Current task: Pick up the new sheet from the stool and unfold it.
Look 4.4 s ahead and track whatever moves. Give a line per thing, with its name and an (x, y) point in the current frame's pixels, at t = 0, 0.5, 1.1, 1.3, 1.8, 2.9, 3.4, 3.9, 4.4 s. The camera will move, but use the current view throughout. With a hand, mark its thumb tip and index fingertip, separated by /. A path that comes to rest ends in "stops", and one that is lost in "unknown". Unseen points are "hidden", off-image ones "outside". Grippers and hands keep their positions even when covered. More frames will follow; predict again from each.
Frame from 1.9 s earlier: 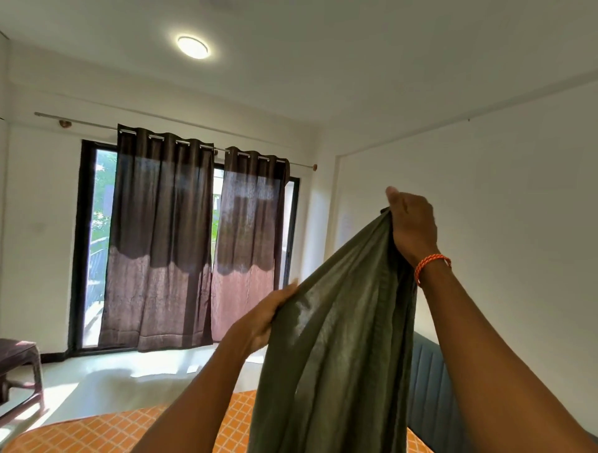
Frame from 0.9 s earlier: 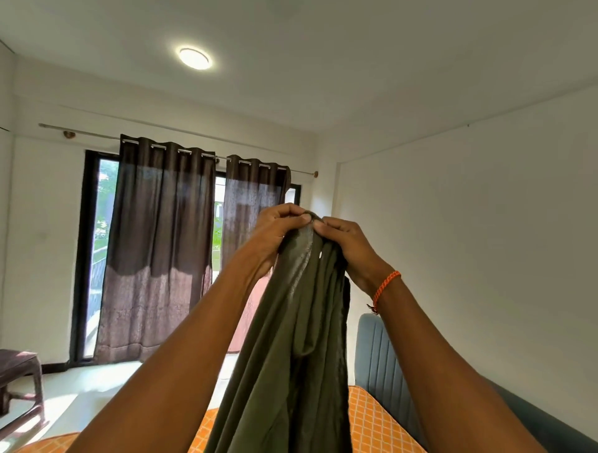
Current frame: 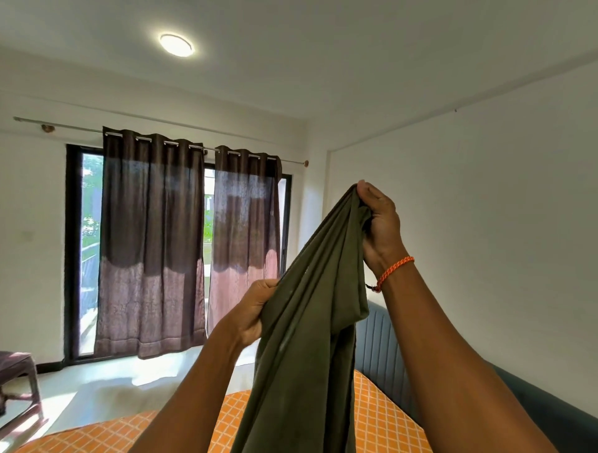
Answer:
olive green bed sheet: (308, 346) (320, 358) (315, 338) (310, 329) (304, 310) (318, 319) (334, 317) (289, 313) (316, 336)
left hand: (298, 289)/(302, 291) (288, 315)/(289, 320) (244, 256)/(258, 255) (235, 222)/(253, 214) (239, 141)/(251, 139) (275, 232)/(278, 232) (257, 253)/(252, 255) (302, 150)/(297, 153) (298, 233)/(295, 236)
right hand: (358, 185)/(354, 195) (361, 198)/(356, 208) (412, 193)/(405, 207) (399, 196)/(394, 208) (369, 203)/(371, 195) (371, 175)/(358, 169) (440, 186)/(428, 197) (347, 176)/(335, 202) (352, 199)/(345, 207)

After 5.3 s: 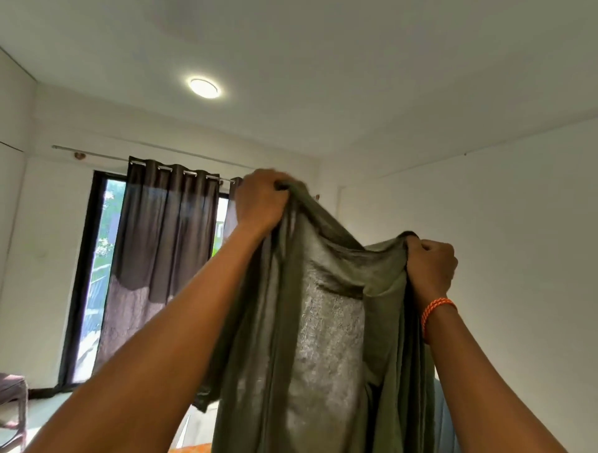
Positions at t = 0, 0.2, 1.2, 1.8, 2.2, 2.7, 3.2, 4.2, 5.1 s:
olive green bed sheet: (322, 341) (315, 342) outside outside outside outside outside outside outside
left hand: (283, 189)/(298, 182) (283, 184)/(299, 178) (326, 293)/(346, 307) (441, 360)/(435, 378) (469, 367)/(477, 365) (530, 406)/(527, 404) (520, 421)/(513, 418) outside (382, 400)/(366, 384)
right hand: (411, 240)/(415, 260) (411, 242)/(412, 258) (402, 306)/(420, 334) (505, 348)/(510, 373) outside outside outside (485, 452)/(478, 451) (437, 386)/(435, 383)

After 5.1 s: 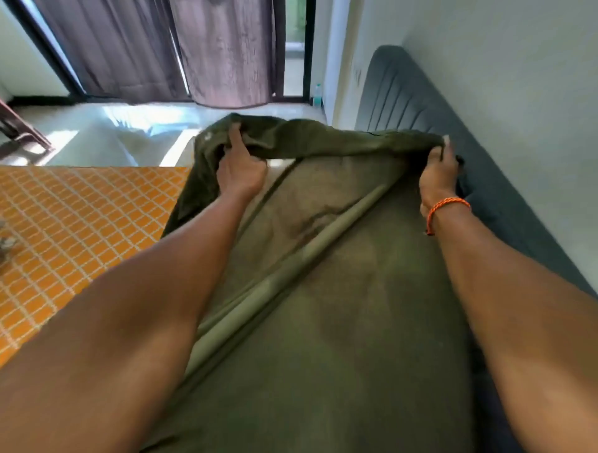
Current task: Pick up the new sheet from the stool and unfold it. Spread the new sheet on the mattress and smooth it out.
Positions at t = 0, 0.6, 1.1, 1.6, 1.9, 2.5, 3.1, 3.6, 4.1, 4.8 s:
olive green bed sheet: (322, 313) (246, 335) (220, 378) outside outside outside outside outside outside outside
left hand: (261, 158)/(235, 123) (280, 313)/(278, 300) (291, 416)/(283, 379) outside outside outside outside outside outside outside/(331, 439)
right hand: (433, 148)/(441, 140) (307, 320)/(305, 314) (296, 380)/(300, 347) outside outside outside outside outside outside outside

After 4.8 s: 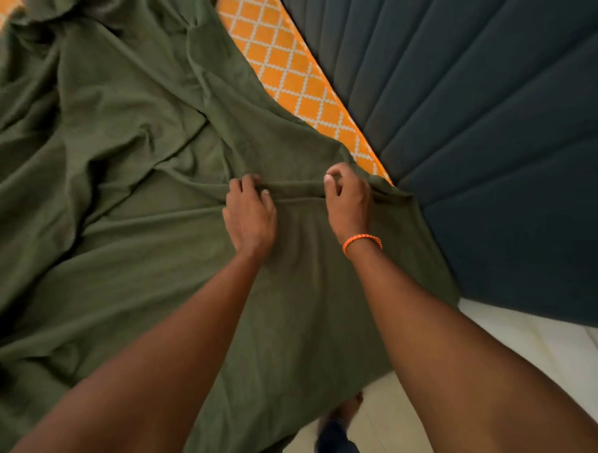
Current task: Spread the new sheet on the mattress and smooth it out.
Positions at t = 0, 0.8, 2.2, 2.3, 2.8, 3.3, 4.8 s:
olive green bed sheet: (178, 196) (203, 148) (242, 243) (242, 243) (258, 276) (260, 285) hidden
left hand: (263, 191)/(257, 182) (187, 103)/(186, 95) (363, 408)/(382, 406) (381, 423)/(400, 428) (366, 383)/(364, 375) (369, 408)/(381, 410) unknown
right hand: (329, 176)/(329, 181) (290, 54)/(292, 65) (455, 336)/(475, 328) (442, 347)/(459, 322) (463, 341)/(461, 342) (442, 352)/(482, 336) unknown

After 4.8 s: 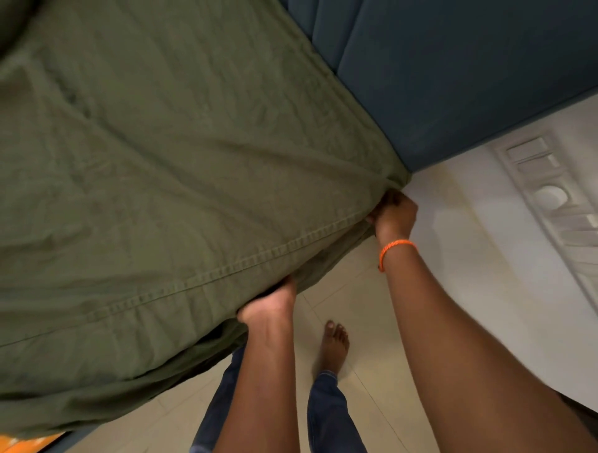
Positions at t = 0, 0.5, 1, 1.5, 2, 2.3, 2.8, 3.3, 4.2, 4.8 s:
olive green bed sheet: hidden (152, 188) (150, 177) (93, 172) outside outside outside outside outside outside

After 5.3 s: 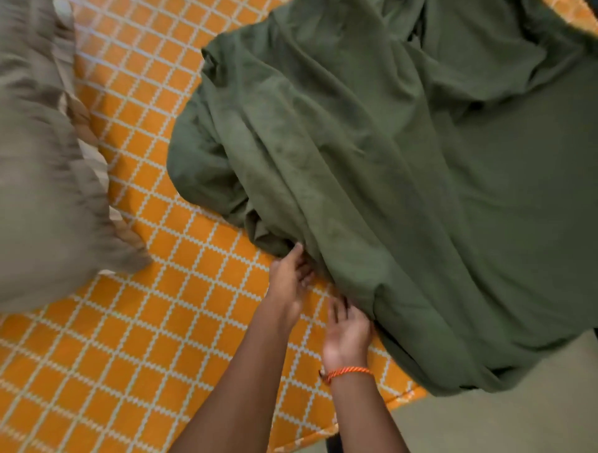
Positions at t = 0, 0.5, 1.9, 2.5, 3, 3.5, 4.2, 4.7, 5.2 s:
olive green bed sheet: (411, 168) (445, 206) (404, 243) (414, 217) (390, 246) (403, 247) (493, 230) hidden hidden
left hand: (300, 247)/(305, 247) (274, 292)/(292, 297) (266, 344)/(273, 333) (242, 365)/(238, 367) (247, 318)/(250, 313) (258, 316)/(283, 318) (239, 214)/(247, 194) outside unknown
right hand: (348, 300)/(349, 288) (346, 377)/(336, 381) (382, 430)/(420, 433) (413, 259)/(409, 255) (268, 338)/(279, 302) (272, 325)/(277, 328) (368, 381)/(372, 386) unknown

